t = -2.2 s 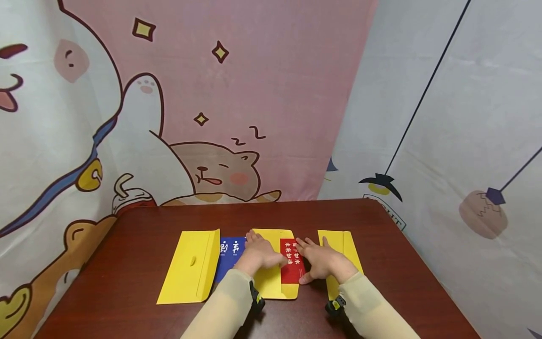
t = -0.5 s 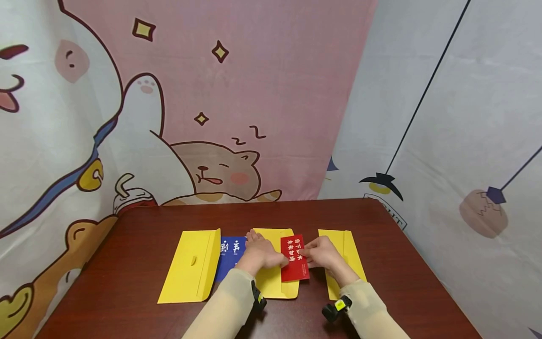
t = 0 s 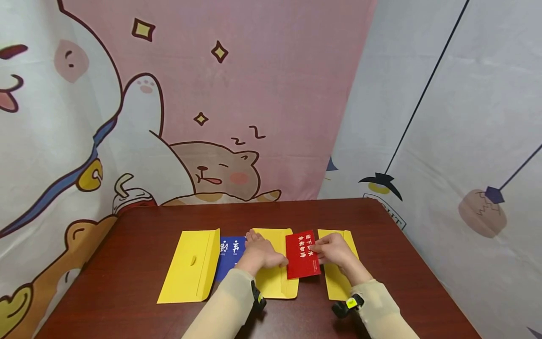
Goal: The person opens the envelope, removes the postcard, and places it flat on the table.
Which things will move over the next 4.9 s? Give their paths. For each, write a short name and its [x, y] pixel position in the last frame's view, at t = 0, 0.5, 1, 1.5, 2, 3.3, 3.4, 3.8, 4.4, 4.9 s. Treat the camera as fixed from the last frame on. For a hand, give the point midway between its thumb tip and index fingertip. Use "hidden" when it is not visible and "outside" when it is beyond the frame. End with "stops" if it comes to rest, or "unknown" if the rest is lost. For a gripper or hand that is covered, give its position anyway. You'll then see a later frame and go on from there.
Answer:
red postcard: [302, 254] [312, 251] [319, 250] [314, 255] [310, 256] [298, 243] stops
yellow envelope: [339, 269] [339, 269] [339, 269] [339, 269] [339, 269] [339, 269] [339, 269] [339, 269] [349, 263] [344, 263]
right hand: [317, 248] [328, 245] [335, 244] [328, 251] [325, 254] [350, 248] [350, 250] [347, 258] [350, 262] [350, 266]

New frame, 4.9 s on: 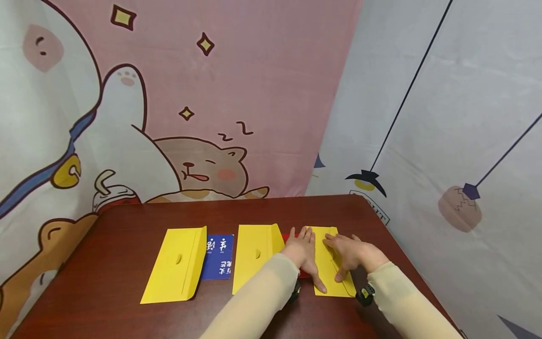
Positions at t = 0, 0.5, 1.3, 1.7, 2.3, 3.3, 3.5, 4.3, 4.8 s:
right hand: [336, 261] [338, 261] [339, 259] [339, 258] [349, 256] [354, 262] stops

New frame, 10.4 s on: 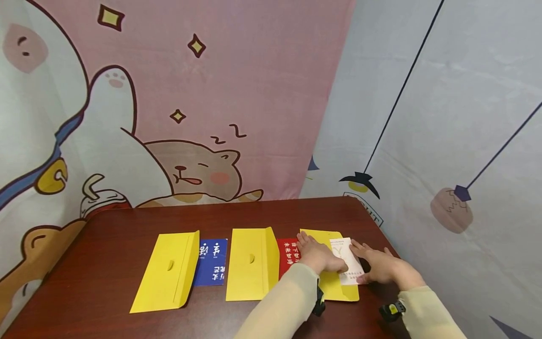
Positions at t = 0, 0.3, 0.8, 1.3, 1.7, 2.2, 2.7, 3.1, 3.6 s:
white postcard: [348, 261] [349, 259] [349, 259] [350, 259] [352, 259] [357, 257] [362, 255] [369, 254] [376, 257]
right hand: [358, 262] [358, 247] [362, 247] [362, 252] [365, 252] [373, 249] [380, 248] [388, 248] [397, 250]

